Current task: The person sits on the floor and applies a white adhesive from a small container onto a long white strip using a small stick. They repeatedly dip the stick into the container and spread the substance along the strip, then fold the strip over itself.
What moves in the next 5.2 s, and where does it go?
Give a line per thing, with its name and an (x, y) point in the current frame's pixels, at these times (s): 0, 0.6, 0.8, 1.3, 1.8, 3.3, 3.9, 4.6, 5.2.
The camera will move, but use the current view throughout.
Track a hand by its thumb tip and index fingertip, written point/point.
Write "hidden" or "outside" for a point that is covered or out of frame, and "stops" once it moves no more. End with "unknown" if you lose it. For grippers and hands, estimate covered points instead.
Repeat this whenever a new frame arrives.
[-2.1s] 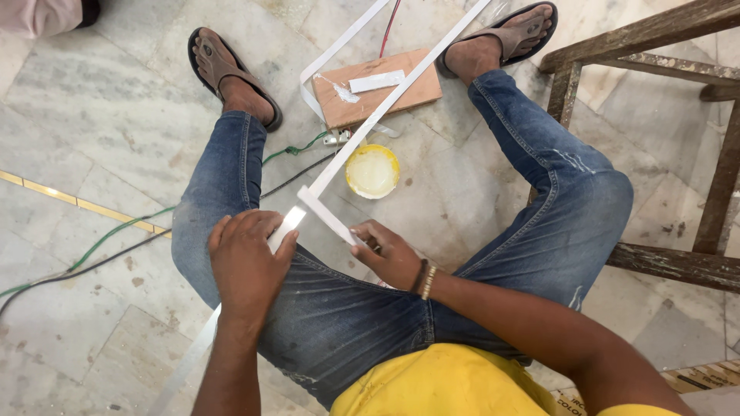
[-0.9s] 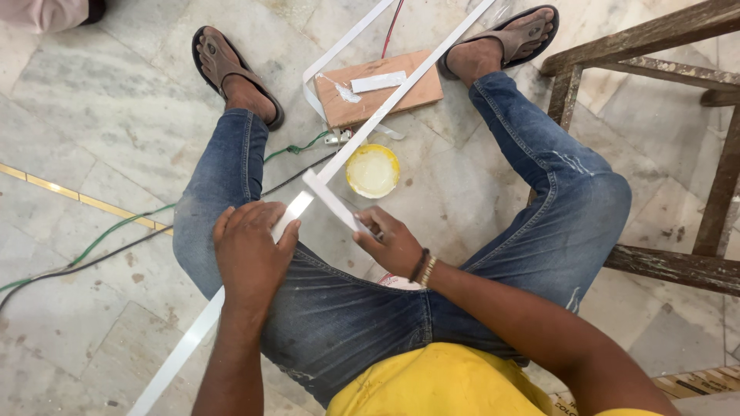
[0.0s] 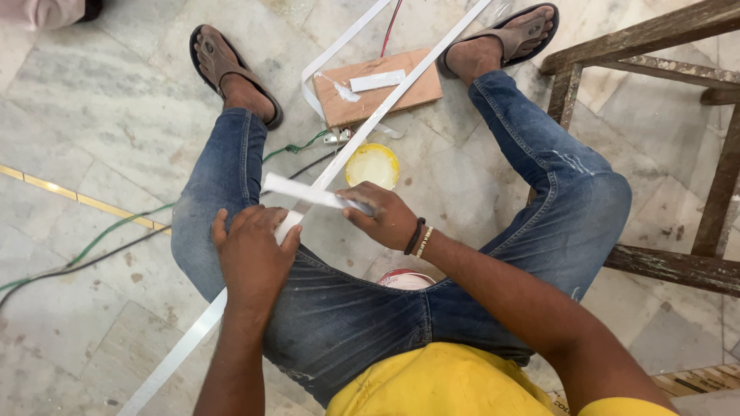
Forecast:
long white strip: (339, 163) (335, 172) (334, 173) (338, 165) (329, 178) (336, 154) (336, 159) (330, 170) (369, 122)
short flat white applicator stick: (314, 195) (356, 181) (342, 196) (339, 215) (371, 180) (389, 160) (393, 158) (399, 122) (413, 102)
left hand: (298, 229)/(284, 214) (296, 249)/(278, 225) (295, 240)/(282, 225) (299, 221)/(284, 206) (281, 263)/(258, 240) (251, 238)/(238, 225) (279, 217)/(267, 202) (268, 252)/(253, 237) (268, 236)/(254, 221)
right hand: (349, 211)/(344, 194) (372, 201)/(368, 199) (355, 218)/(353, 214) (359, 238)/(357, 227) (381, 196)/(379, 193) (398, 191)/(394, 185) (404, 186)/(399, 181) (401, 129)/(401, 125) (417, 108)/(415, 105)

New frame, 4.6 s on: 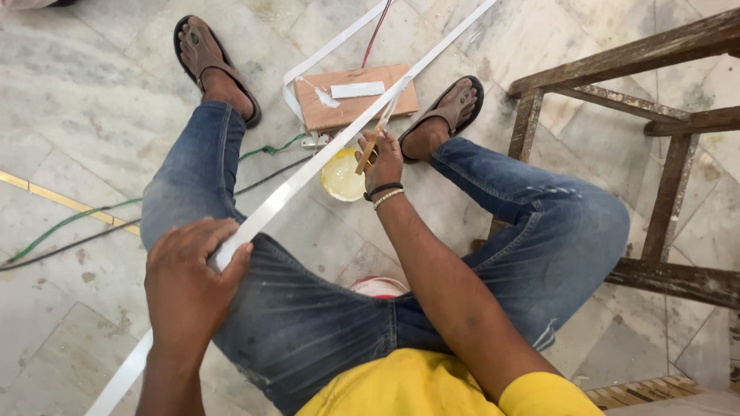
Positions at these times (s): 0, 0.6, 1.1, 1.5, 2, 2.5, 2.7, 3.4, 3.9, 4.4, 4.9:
long white strip: (316, 163) (351, 128) (364, 116) (346, 138) (338, 165) (333, 165) (334, 163) (340, 166) (341, 167) (337, 169) (332, 177)
short flat white applicator stick: (379, 127) (393, 110) (457, 55) (446, 82) (378, 151) (360, 183) (370, 192) (354, 156) (369, 194) (385, 160) (361, 171)
left hand: (247, 243)/(231, 227) (247, 228)/(232, 212) (314, 171)/(301, 154) (340, 155)/(327, 147) (325, 194)/(311, 180) (329, 182)/(317, 166) (329, 182)/(318, 165) (341, 186)/(323, 171) (344, 187)/(325, 170) (326, 227)/(302, 210) (316, 210)/(305, 197)
right hand: (381, 134)/(381, 131) (397, 116)/(395, 113) (458, 65)/(451, 61) (442, 85)/(440, 87) (378, 166)/(382, 159) (368, 214)/(370, 207) (389, 218)/(388, 212) (374, 176)/(372, 170) (383, 214)/(384, 206) (390, 174)/(392, 169) (369, 188)/(369, 184)

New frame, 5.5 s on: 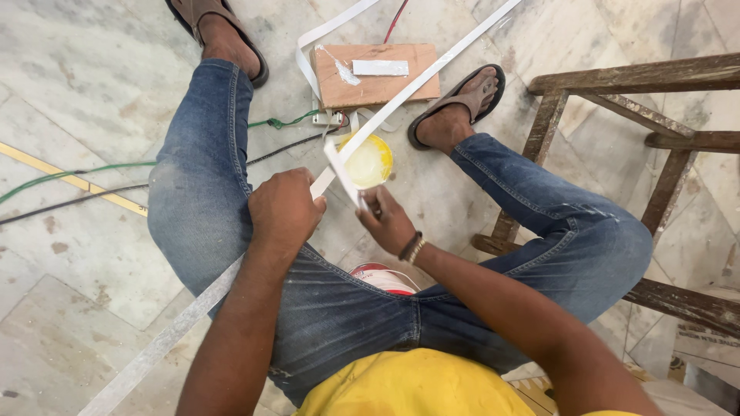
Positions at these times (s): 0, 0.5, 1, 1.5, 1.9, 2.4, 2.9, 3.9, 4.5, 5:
long white strip: (333, 170) (332, 171) (353, 143) (322, 183) (322, 183) (322, 183) (322, 183) (322, 183) (327, 176) (324, 172)
short flat white applicator stick: (349, 187) (356, 177) (445, 121) (393, 172) (368, 154) (392, 172) (376, 185) (395, 172) (374, 170) (358, 189)
left hand: (323, 201)/(308, 186) (322, 201)/(308, 185) (360, 183)/(345, 153) (436, 312)/(435, 289) (408, 321)/(403, 287) (398, 291)/(390, 256) (381, 289)/(374, 254) (316, 319)/(305, 337) (269, 271)/(248, 252) (267, 259)/(242, 237)
right hand: (360, 209)/(363, 199) (365, 199)/(368, 190) (452, 147)/(451, 140) (409, 183)/(409, 171) (373, 158)/(373, 160) (405, 188)/(409, 171) (396, 194)/(392, 182) (406, 172)/(391, 184) (383, 185)/(375, 176) (360, 205)/(361, 193)

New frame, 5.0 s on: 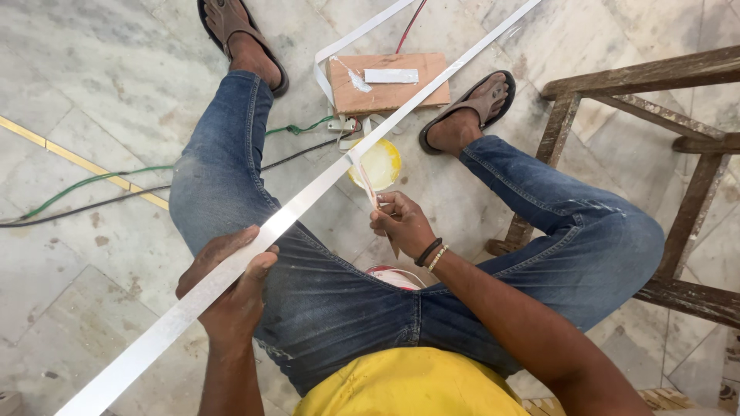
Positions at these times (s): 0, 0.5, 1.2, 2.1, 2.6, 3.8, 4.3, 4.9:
long white strip: (331, 176) (328, 177) (336, 168) (487, 81) (421, 71) (397, 82) stops
short flat white applicator stick: (372, 199) (359, 212) (362, 227) (463, 136) (420, 157) (420, 150) (417, 151) (414, 153)
left hand: (273, 251)/(251, 230) (276, 244)/(255, 227) (261, 247)/(243, 229) (327, 171)/(317, 152) (264, 246)/(231, 225) (194, 307)/(139, 291) (201, 296)/(143, 278) (263, 286)/(187, 212)
right hand: (374, 214)/(375, 203) (369, 237)/(368, 225) (369, 225)/(359, 245) (488, 123)/(442, 137) (432, 150)/(405, 163) (423, 149)/(404, 157) (421, 151)/(401, 158) (417, 153)/(397, 160)

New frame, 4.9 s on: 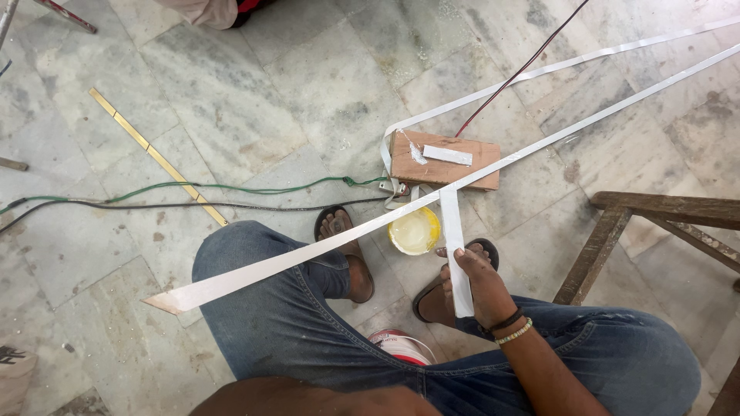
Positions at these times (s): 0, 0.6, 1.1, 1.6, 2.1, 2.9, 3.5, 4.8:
long white strip: (453, 187) (470, 187) (492, 182) (482, 190) (453, 151) (459, 181) (467, 184) (477, 181)
short flat white applicator stick: (457, 252) (459, 244) (480, 243) (490, 243) (457, 218) (461, 225) (415, 236) (408, 249)
left hand: (306, 340)/(264, 255) (386, 246)/(364, 215) (351, 224)/(351, 220) (375, 233)/(361, 213) (379, 200)/(370, 178) (388, 226)/(380, 204) (389, 225)/(380, 204) (396, 232)/(386, 207)
right hand: (460, 252)/(440, 254) (476, 251)/(447, 245) (493, 248)/(463, 239) (503, 252)/(473, 239) (456, 240)/(458, 215) (468, 237)/(462, 230) (410, 258)/(419, 243) (403, 270)/(412, 253)

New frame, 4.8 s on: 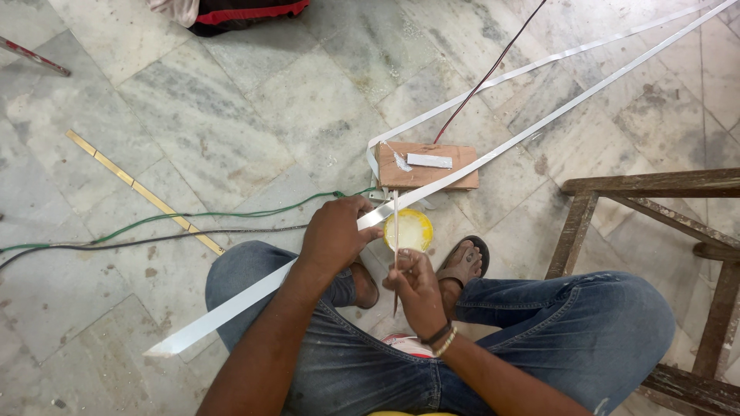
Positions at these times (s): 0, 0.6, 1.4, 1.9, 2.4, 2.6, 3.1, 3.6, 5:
long white strip: (449, 180) (452, 181) (464, 173) (443, 172) (440, 181) (434, 187) (430, 192) (423, 198) (429, 197)
short flat white applicator stick: (395, 251) (388, 221) (383, 211) (411, 232) (404, 260) (378, 230) (429, 247) (385, 241) (368, 254)
left hand: (383, 236)/(371, 214) (360, 244)/(363, 204) (365, 262)/(346, 209) (340, 242)/(326, 230) (343, 250)/(332, 230) (344, 252)/(333, 233) (344, 251)/(331, 231) (341, 250)/(328, 230) (344, 248)/(324, 210)
right hand: (394, 271)/(400, 255) (392, 239)/(390, 225) (387, 229)/(385, 217) (416, 249)/(412, 239) (405, 256)/(400, 248) (386, 260)/(386, 248) (434, 262)/(429, 254) (397, 263)/(389, 256) (379, 287)/(382, 269)

